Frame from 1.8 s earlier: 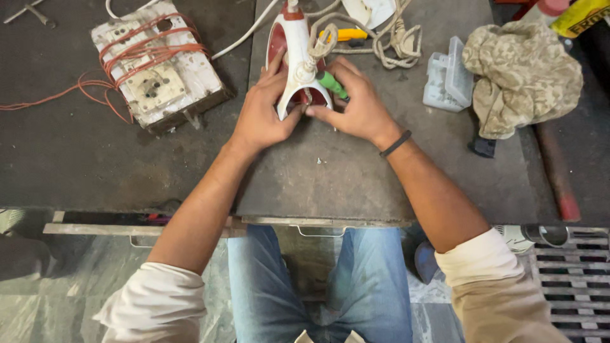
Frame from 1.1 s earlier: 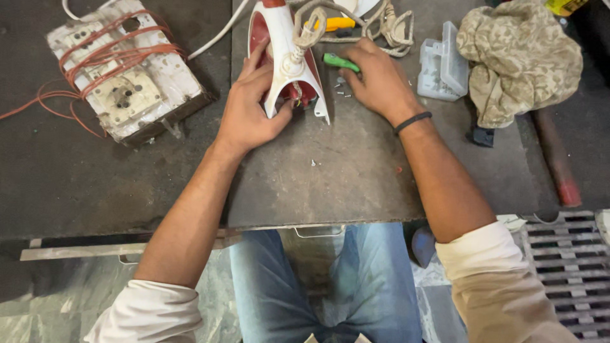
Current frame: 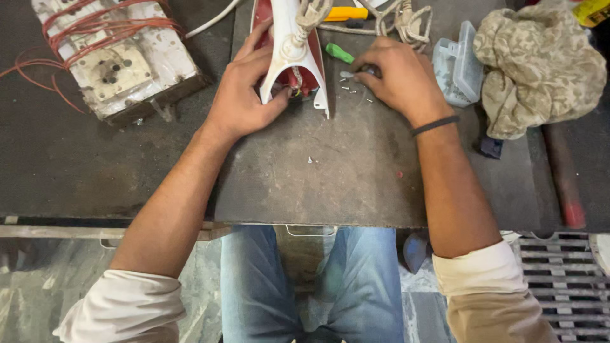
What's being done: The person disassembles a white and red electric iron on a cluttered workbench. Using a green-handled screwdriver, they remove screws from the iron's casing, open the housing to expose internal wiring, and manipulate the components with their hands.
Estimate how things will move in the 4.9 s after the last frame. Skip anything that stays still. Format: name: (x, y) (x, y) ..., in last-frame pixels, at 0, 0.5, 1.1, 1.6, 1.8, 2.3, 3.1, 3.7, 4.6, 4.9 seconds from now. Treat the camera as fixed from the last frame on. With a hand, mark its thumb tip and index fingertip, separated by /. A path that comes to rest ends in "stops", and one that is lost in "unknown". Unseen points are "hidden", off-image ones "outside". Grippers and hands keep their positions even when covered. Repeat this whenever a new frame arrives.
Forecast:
white and red electric iron: (289, 43) (291, 45) (290, 42) (290, 37) (289, 36) (291, 35) (295, 34) (295, 36) (294, 31) (296, 31)
small translucent plastic cord clamp: (347, 74) (346, 78) (302, 99) (296, 88) (296, 86) (295, 84) (302, 82) stops
left hand: (284, 95)/(294, 64) (286, 94)/(295, 62) (287, 94)/(296, 64) (288, 91)/(297, 59) (286, 94)/(298, 58) (289, 95)/(300, 51) (296, 89)/(303, 51) (301, 92)/(303, 51) (300, 85)/(299, 46) (296, 96)/(300, 47)
right hand: (356, 80)/(356, 69) (352, 81)/(355, 69) (314, 103)/(315, 93) (309, 95)/(308, 88) (312, 94)/(309, 88) (311, 91)/(310, 83) (309, 84)/(329, 52) (314, 85)/(324, 52) (312, 87)/(319, 78) (312, 88)/(318, 78)

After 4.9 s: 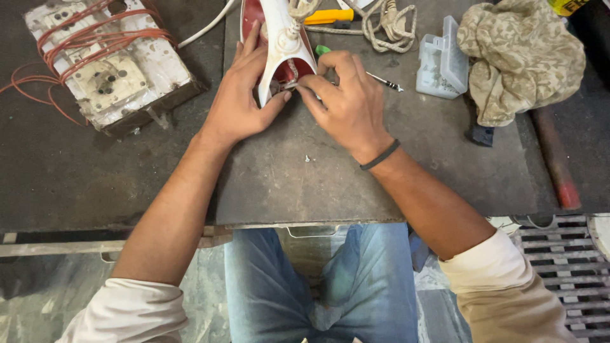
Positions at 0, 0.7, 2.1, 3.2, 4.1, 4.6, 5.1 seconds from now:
left hand: (286, 99)/(285, 52) (285, 97)/(286, 55) (288, 92)/(286, 54) (289, 92)/(282, 47) stops
right hand: (301, 91)/(306, 80) (303, 98)/(311, 95) (306, 84)/(332, 76) (307, 88)/(313, 56) (305, 89)/(309, 55) (305, 83)/(312, 50) (300, 79)/(310, 48)

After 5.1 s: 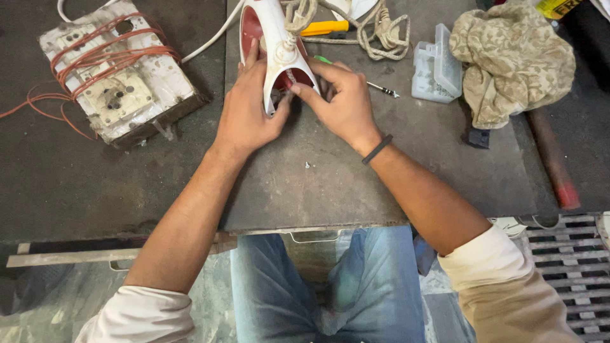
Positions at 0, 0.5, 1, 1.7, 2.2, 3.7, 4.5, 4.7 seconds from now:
white and red electric iron: (278, 46) (283, 45) (281, 47) (284, 51) (272, 44) (251, 41) (277, 50) (277, 52)
small translucent plastic cord clamp: (290, 90) (294, 90) (297, 92) (294, 94) (322, 77) (300, 75) hidden hidden
left hand: (288, 97)/(277, 56) (292, 98)/(282, 61) (293, 96)/(276, 52) (284, 97)/(281, 65) (264, 79)/(264, 43) (205, 45)/(233, 26) (283, 112)/(255, 38) (272, 98)/(245, 34)
right hand: (296, 89)/(304, 60) (302, 85)/(306, 60) (299, 102)/(312, 92) (303, 102)/(300, 96) (320, 78)/(330, 71) (322, 74)/(321, 52) (304, 84)/(310, 39) (301, 84)/(310, 42)

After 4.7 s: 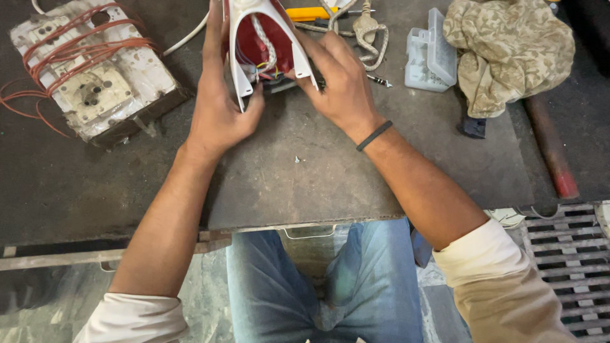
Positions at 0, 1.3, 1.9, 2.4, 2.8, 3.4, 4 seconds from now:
white and red electric iron: (261, 40) (273, 38) (274, 40) (279, 35) (280, 34) (264, 28) (295, 11)
left hand: (259, 89)/(225, 21) (251, 77)/(230, 26) (251, 79)/(233, 31) (256, 76)/(233, 29) (267, 85)/(232, 18) (269, 79)/(197, 20) (274, 73)/(219, 5)
right hand: (289, 74)/(296, 29) (290, 70)/(302, 24) (293, 77)/(300, 33) (295, 70)/(309, 23) (295, 67)/(310, 17) (286, 76)/(302, 33) (312, 41)/(322, 12)

